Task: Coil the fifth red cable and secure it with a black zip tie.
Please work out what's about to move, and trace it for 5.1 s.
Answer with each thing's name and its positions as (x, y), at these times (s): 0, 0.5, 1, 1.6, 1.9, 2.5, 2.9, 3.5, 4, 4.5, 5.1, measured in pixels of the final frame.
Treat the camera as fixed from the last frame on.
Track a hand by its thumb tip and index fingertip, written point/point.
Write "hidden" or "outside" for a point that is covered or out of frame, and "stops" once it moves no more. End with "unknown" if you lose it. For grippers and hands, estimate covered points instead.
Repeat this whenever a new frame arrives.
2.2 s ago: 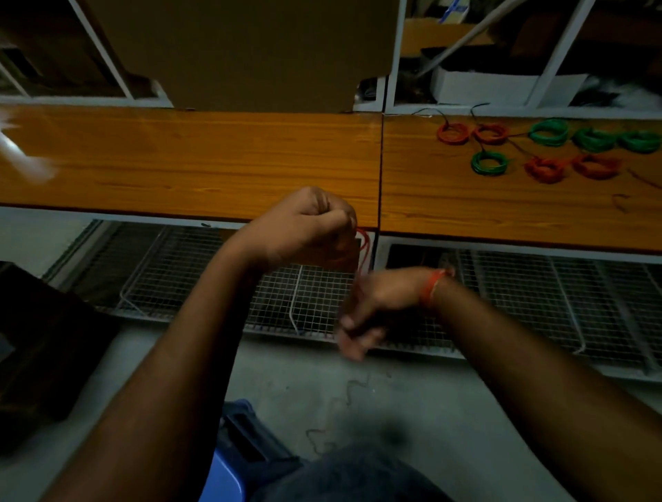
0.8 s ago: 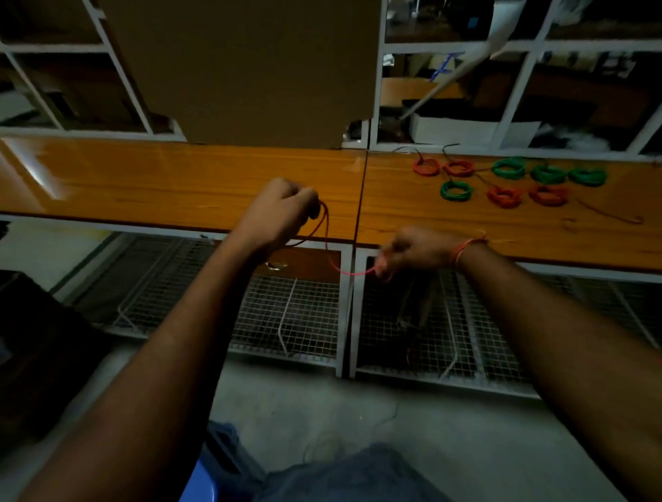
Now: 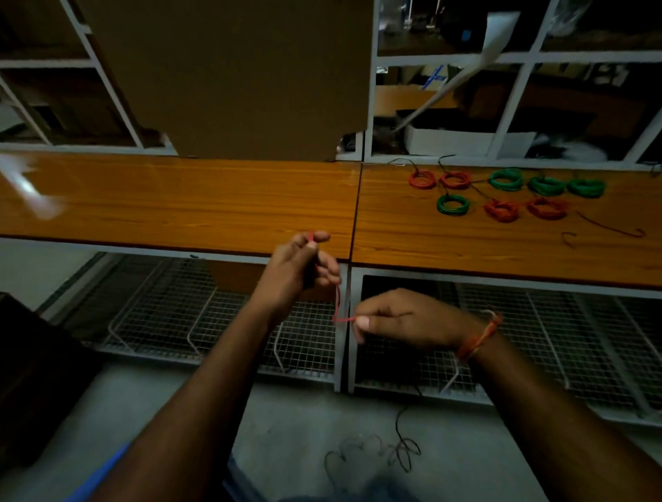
red cable: (333, 285) (358, 284) (353, 284) (314, 272) (334, 286) (353, 287) (359, 281) (358, 282) (306, 273) (354, 294) (346, 289)
left hand: (311, 241)/(326, 239) (353, 268)/(374, 274) (328, 260)/(332, 270) (291, 248)/(305, 247) (323, 259)/(344, 264) (338, 263)/(347, 277) (340, 257)/(344, 264) (334, 252)/(335, 262) (282, 250)/(292, 252) (340, 264)/(352, 283) (333, 260)/(334, 283)
right hand: (355, 320)/(360, 342) (368, 258)/(367, 262) (371, 269)/(368, 279) (358, 331)/(359, 334) (350, 286)/(349, 285) (357, 259)/(364, 251) (372, 251)/(377, 271) (366, 266)/(360, 285) (368, 319)/(362, 320) (359, 255)/(365, 248) (413, 301)/(423, 320)

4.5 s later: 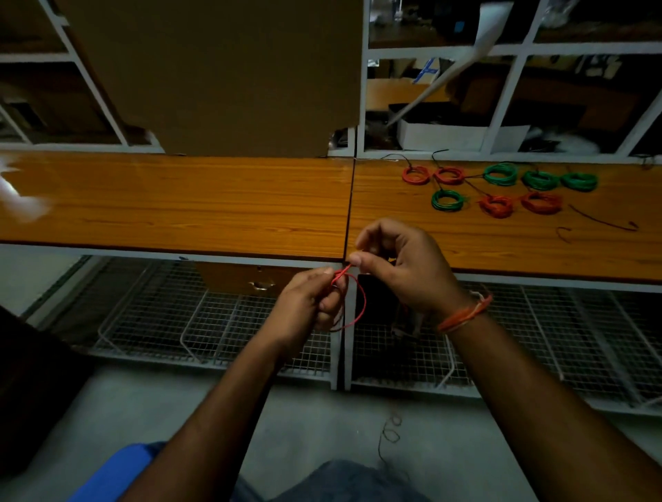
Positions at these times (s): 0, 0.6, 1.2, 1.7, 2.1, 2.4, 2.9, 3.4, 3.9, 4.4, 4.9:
red cable: (348, 298) (339, 292) (351, 283) (354, 285) (351, 281) (353, 294) (360, 316) (322, 288) (348, 294) (366, 315) (377, 309)
left hand: (333, 268)/(346, 286) (326, 263)/(327, 287) (338, 251)/(340, 271) (340, 253)/(344, 273) (332, 249)/(337, 267) (339, 258)/(346, 278) (343, 281)/(349, 295) (300, 271)/(305, 272) (347, 276)/(350, 285) (352, 283)/(357, 307) (357, 275)/(366, 292)
right hand: (352, 257)/(358, 250) (408, 301)/(418, 320) (387, 353)/(392, 363) (380, 368)/(381, 380) (409, 363)/(413, 369) (365, 330)/(363, 329) (387, 288)/(384, 294) (387, 325)/(380, 328) (379, 304)/(370, 290) (378, 286)/(375, 284) (375, 282)/(374, 291)

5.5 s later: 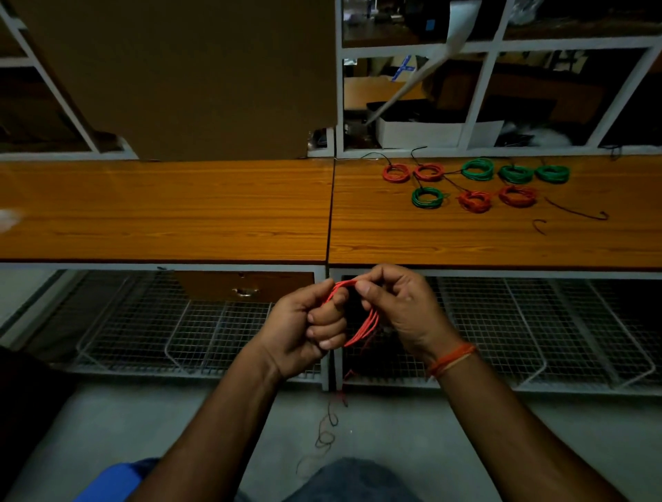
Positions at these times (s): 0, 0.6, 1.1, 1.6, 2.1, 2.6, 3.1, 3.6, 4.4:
red cable: (357, 314) (314, 293) (300, 295) (320, 310) (337, 317) (350, 322) (353, 325) (315, 284) (307, 292)
left hand: (332, 280)/(342, 300) (289, 279)/(281, 287) (272, 274)/(286, 286) (307, 280)/(321, 306) (308, 281)/(319, 305) (326, 289)/(337, 312) (331, 290)/(341, 309) (279, 267)/(276, 279) (287, 270)/(309, 285)
right hand: (358, 285)/(355, 288) (377, 318)/(374, 316) (347, 337)/(347, 343) (328, 292)/(320, 283) (333, 285)/(335, 278) (344, 274)/(342, 302) (354, 275)/(352, 308) (370, 314)/(366, 326) (342, 337)/(339, 352)

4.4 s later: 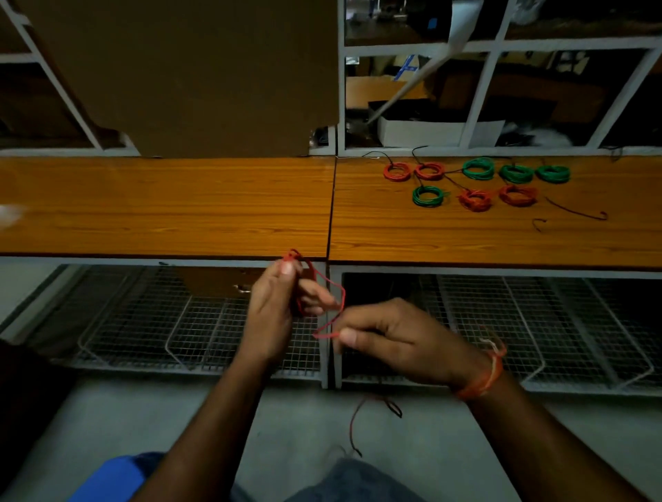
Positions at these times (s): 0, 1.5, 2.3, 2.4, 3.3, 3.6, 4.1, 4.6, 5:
red cable: (307, 285) (297, 289) (314, 296) (315, 297) (317, 314) (321, 344) (276, 310) (312, 322) (332, 329)
left hand: (288, 263)/(310, 279) (269, 271)/(266, 279) (306, 277)/(316, 303) (309, 276)/(320, 303) (306, 294)/(315, 321) (300, 311)/(301, 340) (242, 296)/(245, 306) (309, 303)/(323, 323) (331, 313)/(340, 332)
right hand: (341, 329)/(339, 344) (376, 321)/(366, 321) (328, 302)/(325, 298) (328, 295)/(326, 290) (357, 310)/(354, 323) (371, 337)/(376, 356) (362, 393)/(366, 409) (331, 329)/(332, 352) (345, 282)/(345, 288)

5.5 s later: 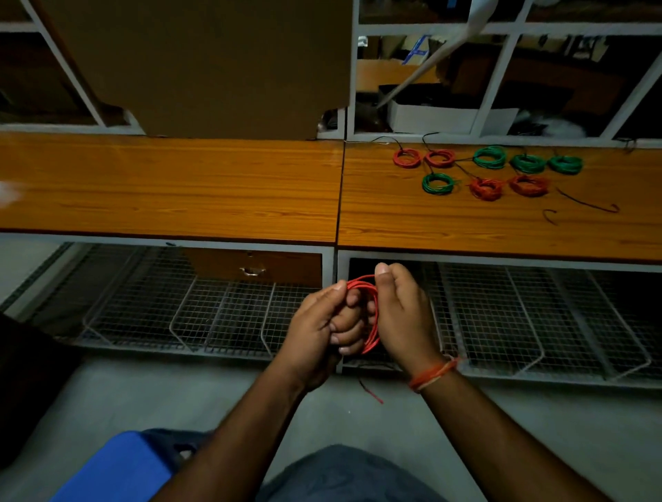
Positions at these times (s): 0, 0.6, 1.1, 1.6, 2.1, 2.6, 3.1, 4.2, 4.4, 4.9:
red cable: (364, 312) (369, 310) (328, 296) (321, 282) (346, 294) (327, 299) (312, 287) (304, 274) (306, 272) (358, 255)
left hand: (347, 282)/(357, 303) (352, 285)/(360, 304) (297, 277)/(300, 287) (305, 264)/(321, 278) (336, 285)/(349, 308) (298, 272)/(304, 291) (286, 270)/(293, 275) (296, 261)/(319, 257) (298, 261)/(314, 264) (348, 251)/(365, 254)
right hand: (382, 267)/(375, 290) (380, 260)/(376, 285) (398, 305)/(393, 305) (371, 344)/(358, 338) (372, 293)/(364, 286) (399, 296)/(387, 296) (344, 340)/(343, 341) (313, 298)/(317, 307) (315, 296)/(317, 301) (366, 271)/(361, 273)

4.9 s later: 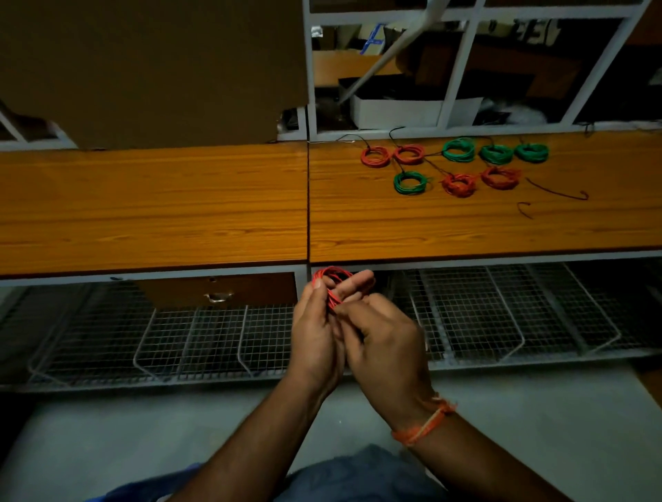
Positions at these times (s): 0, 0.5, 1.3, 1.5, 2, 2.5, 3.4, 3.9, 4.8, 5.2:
red cable: (334, 287) (440, 264) (504, 220) (502, 212) (500, 207) (500, 205) (492, 208) stops
long black zip tie: (556, 193) (556, 193) (556, 193) (556, 193) (538, 198) (548, 196) (531, 211) (522, 202) (533, 186) (521, 188)
left hand: (322, 281)/(342, 284) (409, 243)/(428, 252) (506, 190)/(494, 208) (500, 190)/(492, 204) (497, 188)/(490, 198) (499, 184)/(490, 195) (485, 190)/(484, 194) (486, 187)/(486, 191) (486, 188)/(497, 191) (491, 188)/(496, 195)
right hand: (345, 309)/(339, 309) (484, 217)/(480, 221) (524, 193)/(509, 219) (529, 197)/(526, 206) (558, 190)/(552, 181) (565, 195)/(559, 190) (547, 207)/(543, 208) (535, 204)/(539, 202) (532, 187)/(540, 169) (539, 173)/(539, 170)

